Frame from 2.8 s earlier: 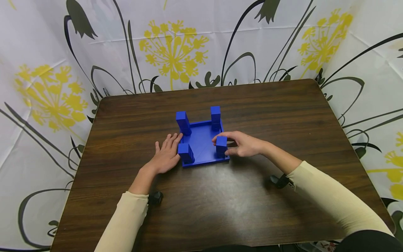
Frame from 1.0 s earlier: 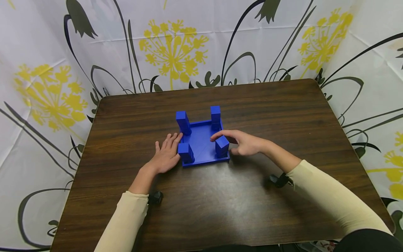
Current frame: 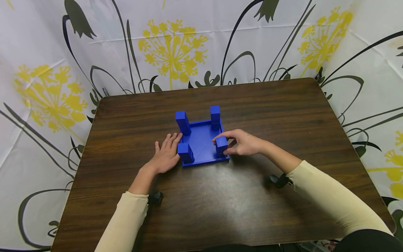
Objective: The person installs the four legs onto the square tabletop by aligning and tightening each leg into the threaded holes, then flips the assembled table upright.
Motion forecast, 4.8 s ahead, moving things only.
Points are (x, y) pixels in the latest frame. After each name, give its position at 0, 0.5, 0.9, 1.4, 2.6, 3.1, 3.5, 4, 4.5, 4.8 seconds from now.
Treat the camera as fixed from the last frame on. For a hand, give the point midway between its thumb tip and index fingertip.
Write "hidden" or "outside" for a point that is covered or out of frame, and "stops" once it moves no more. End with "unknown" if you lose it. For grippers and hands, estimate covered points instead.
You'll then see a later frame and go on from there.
right hand: (210, 147) (210, 146) (211, 146) (211, 148) (211, 145) (211, 145) (212, 145) (222, 136) (218, 135) (217, 137)

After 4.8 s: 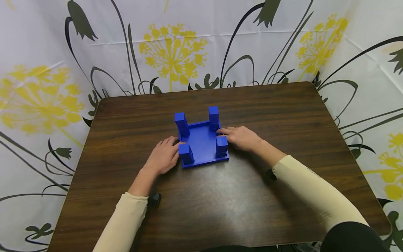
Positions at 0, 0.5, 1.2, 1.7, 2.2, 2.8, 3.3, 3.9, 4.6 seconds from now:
blue square table with attached legs: (201, 143) (202, 144) (201, 146) (201, 147) (202, 146) (204, 144) (205, 137) (202, 131) (203, 130)
blue square table leg: (221, 146) (221, 147) (221, 150) (219, 148) (219, 143) (222, 128) (224, 109) hidden hidden
left hand: (177, 146) (176, 149) (176, 151) (175, 150) (173, 150) (175, 145) (175, 141) (171, 130) (171, 127)
right hand: (217, 139) (215, 139) (216, 142) (216, 142) (216, 141) (221, 137) (222, 135) (218, 124) (217, 123)

